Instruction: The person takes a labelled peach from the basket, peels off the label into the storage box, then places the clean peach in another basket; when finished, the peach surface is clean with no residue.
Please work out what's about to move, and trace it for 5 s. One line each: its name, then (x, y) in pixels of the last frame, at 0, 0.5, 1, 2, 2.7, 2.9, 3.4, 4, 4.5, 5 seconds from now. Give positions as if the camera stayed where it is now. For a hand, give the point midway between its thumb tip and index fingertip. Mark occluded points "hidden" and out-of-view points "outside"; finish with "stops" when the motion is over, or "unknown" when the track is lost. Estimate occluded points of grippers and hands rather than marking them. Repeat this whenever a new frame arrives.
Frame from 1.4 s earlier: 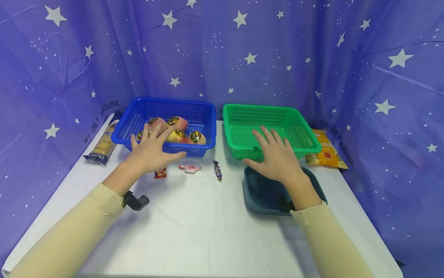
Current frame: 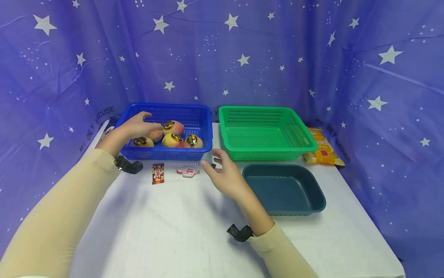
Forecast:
pink and yellow peach: (155, 134) (155, 134) (154, 133) (153, 130) (159, 118) (164, 120) (185, 153) (198, 188) (201, 195) (201, 194)
round black and gold label: hidden hidden (148, 127) hidden (153, 111) (158, 113) (178, 150) (194, 186) (198, 194) (199, 191)
left hand: (167, 119) (164, 121) (160, 124) (161, 124) (167, 113) (173, 115) (196, 152) (211, 189) (214, 196) (212, 194)

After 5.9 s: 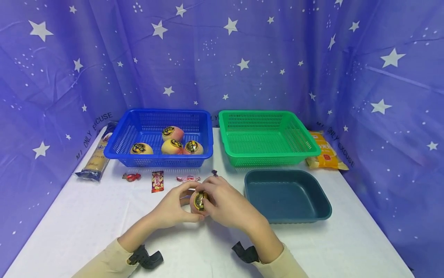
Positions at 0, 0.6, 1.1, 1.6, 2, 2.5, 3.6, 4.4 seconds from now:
round black and gold label: (201, 202) (202, 203) (208, 207) (227, 189) (247, 174) (257, 180) (255, 194) (255, 194)
right hand: (209, 197) (213, 197) (224, 201) (242, 186) (262, 170) (270, 175) (270, 189) (288, 150)

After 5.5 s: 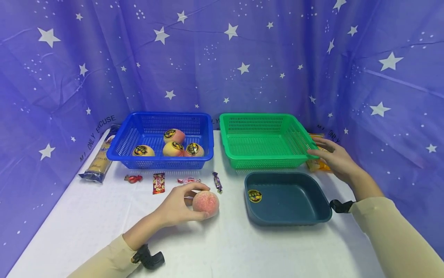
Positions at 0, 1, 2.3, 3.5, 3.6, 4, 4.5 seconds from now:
pink and yellow peach: (206, 204) (240, 159) (243, 142) (239, 148) stops
left hand: (218, 202) (253, 155) (259, 138) (256, 135) (253, 133) (241, 128) (216, 122)
right hand: (320, 144) (319, 148) (319, 147) (306, 143) (300, 143) (275, 142) (247, 149)

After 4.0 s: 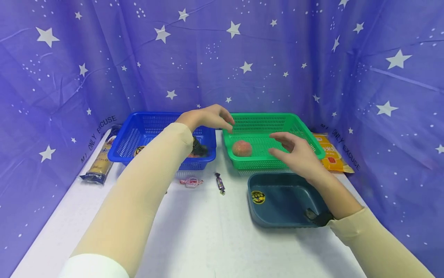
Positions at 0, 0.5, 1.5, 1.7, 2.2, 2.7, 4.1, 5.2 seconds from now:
pink and yellow peach: (176, 137) (176, 137) (176, 137) (176, 137) (178, 137) (176, 128) (190, 158) (197, 208)
round black and gold label: (172, 134) (172, 134) (172, 134) (172, 134) hidden hidden (182, 154) (196, 201)
left hand: (244, 128) (218, 122) (190, 130) (190, 133) (193, 134) (189, 123) (200, 155) (210, 207)
right hand: (279, 143) (250, 150) (220, 155) (219, 155) (218, 153) stops

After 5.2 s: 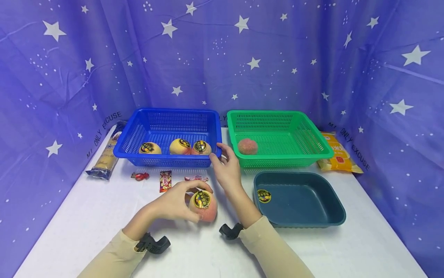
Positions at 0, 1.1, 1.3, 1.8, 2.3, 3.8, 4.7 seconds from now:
round black and gold label: (202, 199) (203, 200) (203, 201) (205, 201) (216, 198) (283, 195) (286, 199)
right hand: (224, 148) (212, 194) (211, 198) (214, 202) (222, 200) (288, 194) (295, 193)

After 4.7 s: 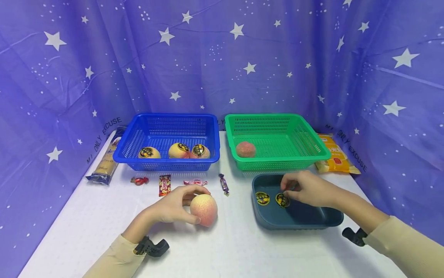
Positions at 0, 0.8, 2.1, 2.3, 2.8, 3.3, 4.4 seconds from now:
pink and yellow peach: (204, 210) (209, 212) (260, 151) (261, 147) (264, 142) (269, 144) (258, 142)
left hand: (214, 208) (221, 212) (272, 147) (272, 142) (275, 137) (282, 140) (275, 135)
right hand: (292, 194) (322, 148) (328, 147) stops

